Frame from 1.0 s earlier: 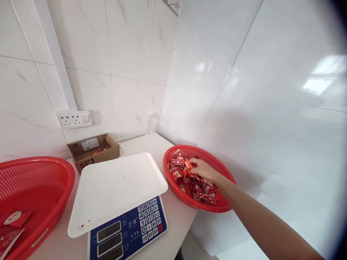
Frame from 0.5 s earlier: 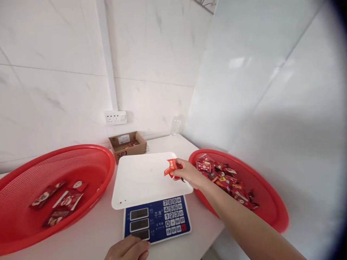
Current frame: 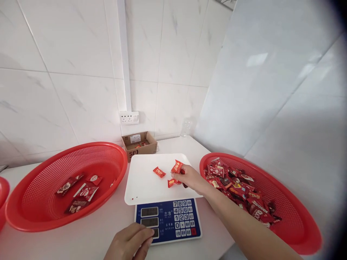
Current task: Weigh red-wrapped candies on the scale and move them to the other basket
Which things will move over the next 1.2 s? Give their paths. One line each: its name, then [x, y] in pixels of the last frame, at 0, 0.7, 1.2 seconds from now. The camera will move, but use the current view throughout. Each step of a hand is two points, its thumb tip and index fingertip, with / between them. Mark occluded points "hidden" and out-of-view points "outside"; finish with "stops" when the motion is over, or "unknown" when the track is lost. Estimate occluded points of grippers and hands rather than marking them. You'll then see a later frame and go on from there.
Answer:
bunch of small orange-red candies: [177, 168] [165, 169] [156, 170]
dark red candy packet: hidden [185, 176] [175, 179]
left hand: [149, 235]/[157, 228] [169, 185]/[170, 178] [157, 172]/[155, 170]
right hand: [171, 174]/[175, 175] [175, 170]/[174, 169] [180, 170]/[175, 160]

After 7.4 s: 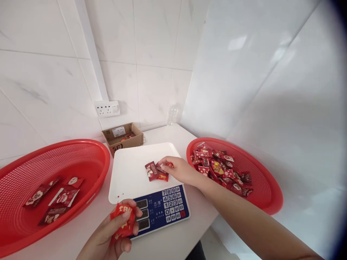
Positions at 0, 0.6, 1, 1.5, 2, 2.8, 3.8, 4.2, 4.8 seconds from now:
bunch of small orange-red candies: [123, 220] [141, 216] [140, 220] [139, 224] [139, 229] [147, 241] [143, 256] [171, 256] [171, 257]
red and yellow candy packet: [216, 167] [216, 167] [219, 165] [205, 159] [190, 152] [162, 165] stops
small orange-red candy: hidden hidden hidden hidden hidden [151, 234] [147, 181] stops
left hand: [135, 208]/[136, 203] [149, 204]/[154, 210] unknown
right hand: [162, 167]/[158, 166] [163, 201]/[156, 186] [222, 173]/[217, 162] [223, 165]/[218, 163] [196, 156]/[189, 150] [152, 250]/[140, 223] [169, 194]/[164, 186] [166, 219]/[150, 248] [162, 222]/[152, 231]

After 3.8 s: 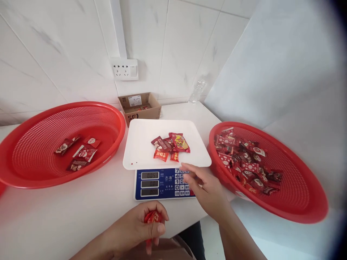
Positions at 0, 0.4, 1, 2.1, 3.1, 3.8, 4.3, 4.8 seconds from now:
bunch of small orange-red candies: [152, 220] [180, 229] [180, 228] [250, 174] [251, 174] [247, 172] [246, 172] [250, 173]
small orange-red candy: [175, 156] [175, 156] [175, 156] [175, 156] hidden [95, 131] hidden hidden
red and yellow candy packet: [179, 142] [179, 142] [179, 142] [179, 142] [171, 120] [97, 110] [96, 122] [94, 134]
small orange-red candy: [161, 155] [161, 155] [161, 155] [166, 142] hidden hidden hidden hidden
left hand: [168, 226]/[166, 221] [186, 242]/[200, 236] outside/[203, 226] [176, 142]/[171, 132] [175, 125]/[172, 120] [100, 116]/[90, 101] unknown
right hand: [186, 174]/[180, 164] [177, 195]/[160, 215] [173, 195]/[162, 202] [238, 165]/[233, 164] [240, 166]/[234, 164] [241, 167]/[234, 164] [238, 167]/[233, 164] [241, 166]/[236, 163]

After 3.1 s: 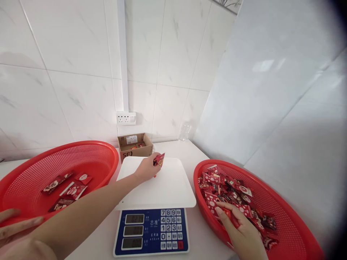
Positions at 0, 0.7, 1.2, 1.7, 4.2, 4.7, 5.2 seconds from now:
bunch of small orange-red candies: [230, 217] [227, 215] [227, 214] [229, 215] hidden hidden [115, 245]
red and yellow candy packet: [159, 159] [100, 151] [95, 161] [90, 171] stops
red candy packet with gold ends: hidden hidden hidden hidden hidden [243, 183] [210, 167]
left hand: [162, 163]/[161, 159] [102, 156]/[97, 144] unknown
right hand: [218, 207]/[216, 205] [219, 208]/[217, 205] [218, 208]/[217, 205] [219, 206]/[218, 204] [228, 194]/[228, 190] [234, 188]/[233, 187] [199, 172]/[199, 174]

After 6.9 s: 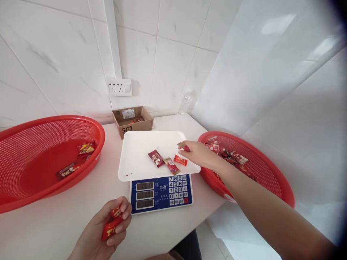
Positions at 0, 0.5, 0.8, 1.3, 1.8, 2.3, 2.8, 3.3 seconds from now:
bunch of small orange-red candies: [113, 223] [115, 224] [116, 223] [114, 225] [113, 226] [118, 225] [128, 232] [139, 239]
red candy packet with gold ends: [184, 147] [175, 152] [160, 161] [162, 152] stops
left hand: [124, 197]/[122, 213] [125, 197]/[122, 213] [126, 197]/[123, 213] [125, 198]/[122, 214] [126, 199]/[124, 214] [130, 198]/[128, 213] [158, 225]/[159, 228] [153, 204]/[155, 216]
right hand: [179, 152]/[179, 151] [170, 162]/[173, 158] [160, 165]/[158, 162] [162, 157]/[159, 145] [151, 167]/[140, 164] [171, 169]/[164, 171] [149, 239]/[139, 244] [174, 169]/[167, 164]

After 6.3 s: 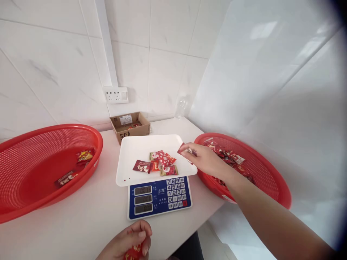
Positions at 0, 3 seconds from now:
dark red candy packet: [187, 151] [177, 162]
right hand: [182, 152]/[179, 153] [178, 165]/[173, 158]

